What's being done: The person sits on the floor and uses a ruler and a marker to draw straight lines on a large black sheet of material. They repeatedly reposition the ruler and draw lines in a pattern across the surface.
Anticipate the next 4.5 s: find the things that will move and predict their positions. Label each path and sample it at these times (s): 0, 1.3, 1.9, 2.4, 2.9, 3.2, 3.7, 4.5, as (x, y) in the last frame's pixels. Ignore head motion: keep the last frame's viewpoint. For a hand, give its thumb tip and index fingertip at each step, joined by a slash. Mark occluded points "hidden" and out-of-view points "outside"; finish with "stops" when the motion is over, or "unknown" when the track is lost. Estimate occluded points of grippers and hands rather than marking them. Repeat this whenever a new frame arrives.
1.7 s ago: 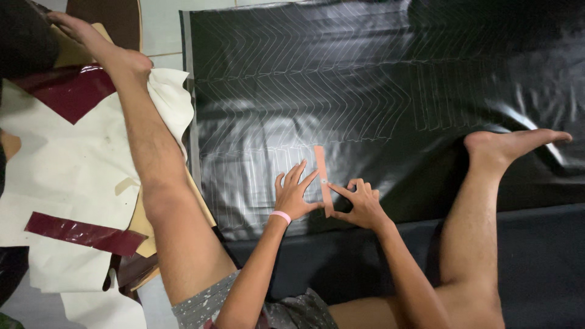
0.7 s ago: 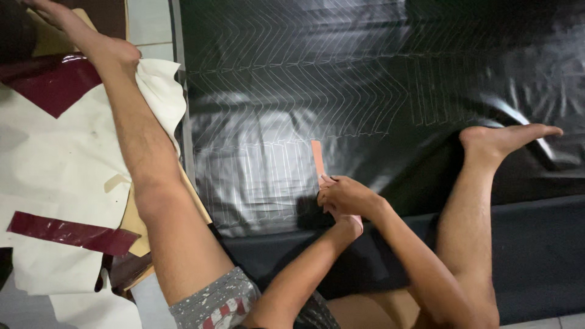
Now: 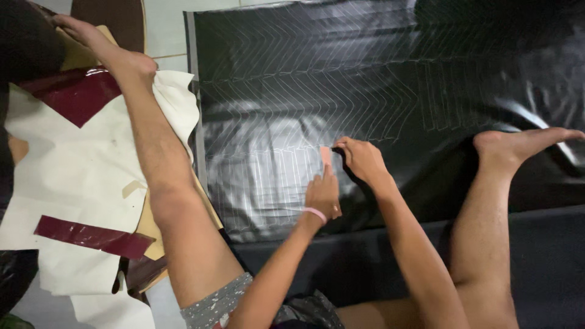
pink strip ruler template: (329, 175) (341, 177) (342, 174) (340, 173) (338, 171) (339, 172) (342, 175) (344, 175)
left hand: (333, 203)/(332, 178) (344, 209)/(336, 165) (341, 198)/(335, 163) (340, 197)/(334, 162) (345, 197)/(337, 168) (346, 184)/(339, 163) (358, 180)/(350, 169) (348, 201)/(341, 160)
right hand: (342, 145)/(337, 145) (356, 194)/(357, 179) (351, 209)/(349, 179) (351, 208)/(347, 177) (353, 188)/(356, 166) (348, 198)/(347, 196) (352, 172)/(344, 170) (366, 189)/(355, 181)

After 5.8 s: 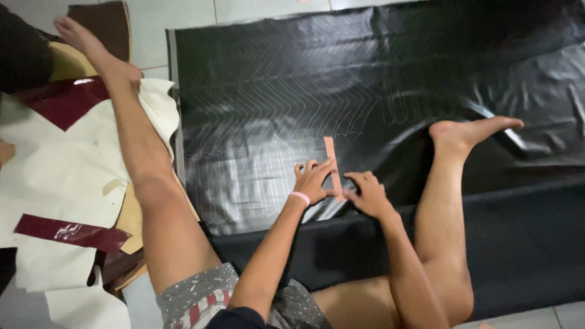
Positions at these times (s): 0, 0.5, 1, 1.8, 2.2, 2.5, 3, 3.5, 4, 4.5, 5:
pink strip ruler template: (334, 169) (332, 174) (323, 180) (324, 187) (329, 183) (328, 184) (328, 184) (327, 183) (330, 183) (338, 185) (337, 182)
thin marker pen: hidden hidden hidden hidden hidden hidden (376, 190) (374, 188) (356, 169) (338, 149) (341, 153)
left hand: (335, 197)/(332, 169) (167, 219)/(158, 216) (191, 151)/(186, 148) (152, 229)/(145, 230) (307, 187)/(300, 171) (327, 201)/(319, 168) (328, 204)/(323, 171) (327, 206)/(321, 171) (354, 190)/(355, 184) (357, 190)/(351, 186) (340, 206)/(332, 174)
right hand: (348, 191)/(348, 175) (339, 206)/(342, 184) (331, 203)/(335, 188) (332, 217)/(337, 191) (336, 214)/(335, 184) (336, 213)/(335, 185) (335, 214)/(335, 186) (336, 212)/(335, 185) (337, 203)/(333, 201) (343, 153)/(339, 153) (349, 159)/(342, 157)

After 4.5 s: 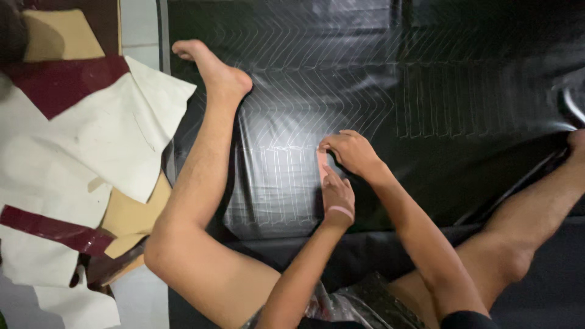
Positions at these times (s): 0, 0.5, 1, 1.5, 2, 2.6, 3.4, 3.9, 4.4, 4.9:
thin marker pen: (324, 147) (327, 152) (329, 216) (331, 213) (333, 195) (352, 193) (375, 191) hidden hidden hidden
left hand: (344, 185)/(338, 179) (322, 211)/(316, 174) (322, 210)/(315, 162) (321, 208)/(314, 158) (321, 208)/(315, 159) (323, 215)/(319, 169) (321, 201)/(317, 162) (326, 207)/(324, 169) (343, 179)/(351, 170) (357, 189)/(348, 181)
right hand: (329, 154)/(324, 152) (336, 161)/(328, 157) (343, 223)/(334, 217) (348, 221)/(337, 217) (349, 202)/(338, 195) (345, 183)/(343, 182) (329, 209)/(331, 180) (334, 200)/(338, 174) (329, 205)/(324, 201) (334, 172)/(331, 168)

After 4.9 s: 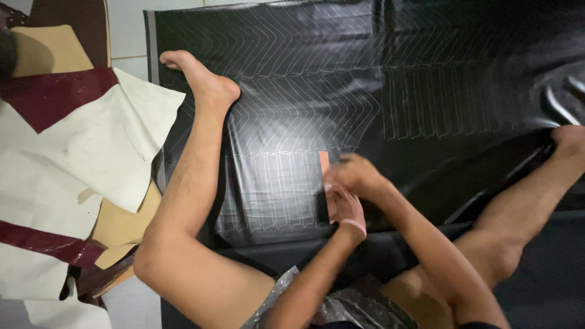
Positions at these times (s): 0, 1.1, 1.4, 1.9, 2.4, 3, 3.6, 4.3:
pink strip ruler template: (328, 186) (331, 182) (330, 185) (332, 191) (334, 186) (333, 187) (328, 177) (339, 180)
thin marker pen: hidden (340, 220) (350, 199) hidden hidden hidden hidden (338, 145)
left hand: (356, 198)/(347, 191) (335, 215)/(325, 166) (333, 219)/(324, 169) (335, 223)/(326, 176) (332, 210)/(327, 175) (335, 211)/(329, 176) (356, 199)/(351, 188) (356, 193)/(351, 184)
right hand: (333, 182)/(329, 179) (357, 227)/(347, 223) (363, 206)/(352, 199) (349, 206)/(349, 194) (342, 221)/(342, 191) (340, 222)/(340, 192) (336, 204)/(338, 201) (345, 144)/(340, 143)

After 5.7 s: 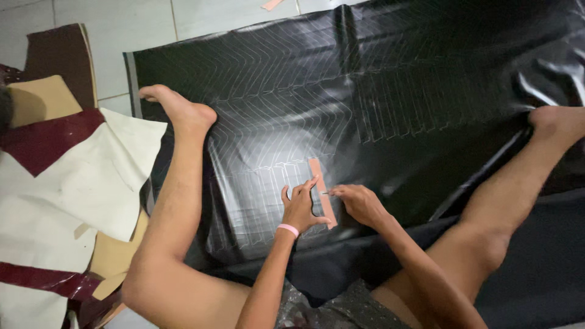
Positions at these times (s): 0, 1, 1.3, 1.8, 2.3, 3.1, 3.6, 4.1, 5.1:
pink strip ruler template: (323, 193) (326, 187) (326, 188) (324, 181) (331, 182) (331, 186) (333, 186) (337, 188) (334, 213)
thin marker pen: (328, 193) hidden hidden (348, 162) (342, 163) (333, 164) (348, 219) (353, 207) hidden
left hand: (331, 226)/(314, 177) (330, 214)/(319, 179) (332, 214)/(321, 179) (346, 196)/(337, 191) (354, 206)/(347, 196) (338, 212)/(324, 170) (338, 214)/(326, 174) (342, 216)/(332, 184) (220, 275)/(205, 260)
right hand: (343, 195)/(334, 193) (340, 223)/(333, 190) (338, 223)/(333, 190) (346, 168)/(342, 164) (338, 204)/(334, 202) (343, 171)/(334, 167) (365, 223)/(352, 218) (369, 213)/(356, 205) (329, 238)/(326, 228)

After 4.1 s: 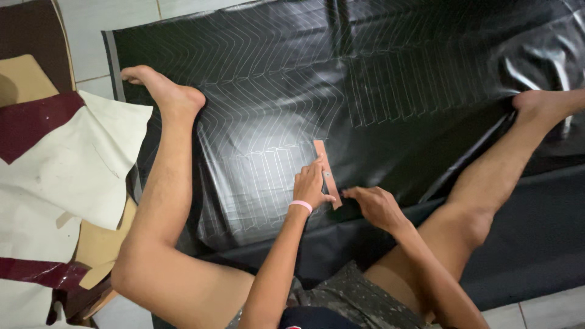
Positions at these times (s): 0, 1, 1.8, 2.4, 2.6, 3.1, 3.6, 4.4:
pink strip ruler template: (328, 174) (324, 199) (324, 199) (324, 199) (324, 199) (324, 199) (324, 189) (324, 186)
thin marker pen: (345, 193) hidden (277, 240) hidden hidden hidden hidden (380, 196)
left hand: (333, 201)/(323, 169) (211, 260)/(196, 246) (227, 281)/(222, 249) (226, 273)/(224, 244) (226, 269)/(223, 240) (260, 236)/(253, 219) (325, 216)/(315, 180) (326, 211)/(316, 177)
right hand: (360, 198)/(347, 191) (319, 223)/(317, 214) (282, 246)/(277, 235) (274, 261)/(268, 237) (276, 256)/(276, 231) (298, 240)/(298, 220) (340, 228)/(333, 192) (339, 225)/(333, 194)

